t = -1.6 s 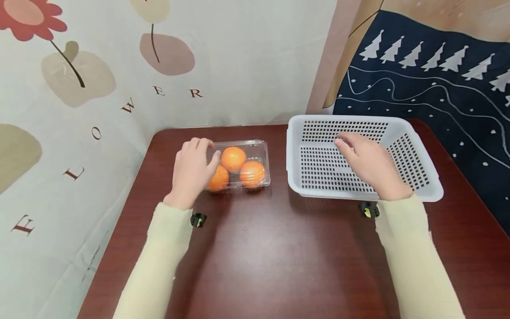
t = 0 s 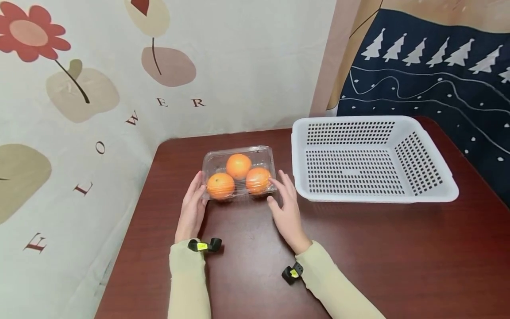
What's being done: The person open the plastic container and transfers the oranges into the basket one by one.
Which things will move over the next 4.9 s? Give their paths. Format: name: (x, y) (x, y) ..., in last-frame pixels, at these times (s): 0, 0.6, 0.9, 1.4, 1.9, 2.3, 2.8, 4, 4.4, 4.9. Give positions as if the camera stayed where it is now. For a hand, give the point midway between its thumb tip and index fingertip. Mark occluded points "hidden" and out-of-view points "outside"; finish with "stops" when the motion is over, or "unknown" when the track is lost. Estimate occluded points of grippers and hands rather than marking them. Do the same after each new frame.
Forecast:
left hand: (195, 179) (198, 184) (200, 183) (206, 187) stops
right hand: (262, 189) (265, 182) (264, 181) (267, 180) (268, 179) (266, 179) stops

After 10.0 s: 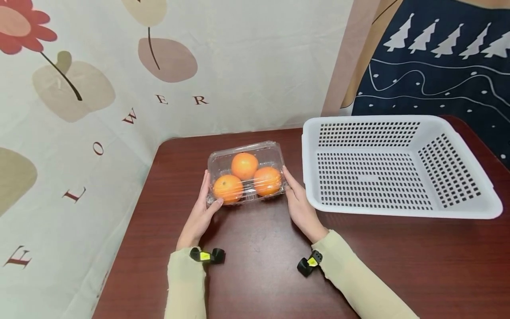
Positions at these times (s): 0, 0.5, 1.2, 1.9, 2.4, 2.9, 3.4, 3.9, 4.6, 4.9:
clear plastic clamshell container: (246, 174) (246, 174) (245, 176) (246, 177) (247, 178) (247, 180) (248, 182) (248, 184) (246, 191) (246, 192)

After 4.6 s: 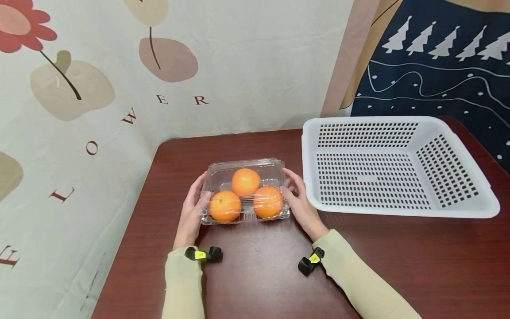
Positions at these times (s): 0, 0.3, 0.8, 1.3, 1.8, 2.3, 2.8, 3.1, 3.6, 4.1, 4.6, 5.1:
right hand: (275, 179) (276, 177) (277, 177) (278, 176) (276, 183) (269, 186) (269, 187) (270, 184) stops

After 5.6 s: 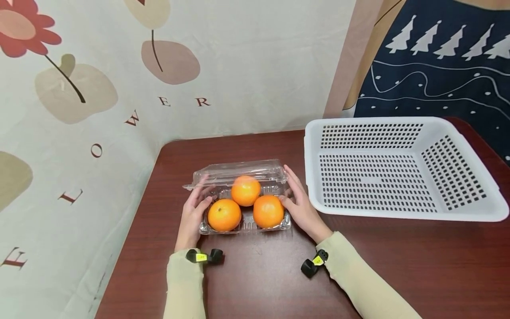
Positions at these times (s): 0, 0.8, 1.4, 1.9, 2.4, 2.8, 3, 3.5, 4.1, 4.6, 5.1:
clear plastic clamshell container: (245, 197) (245, 195) (244, 193) (244, 190) (244, 190) (245, 189) (245, 188) (245, 187) (246, 188) (245, 186) (245, 184)

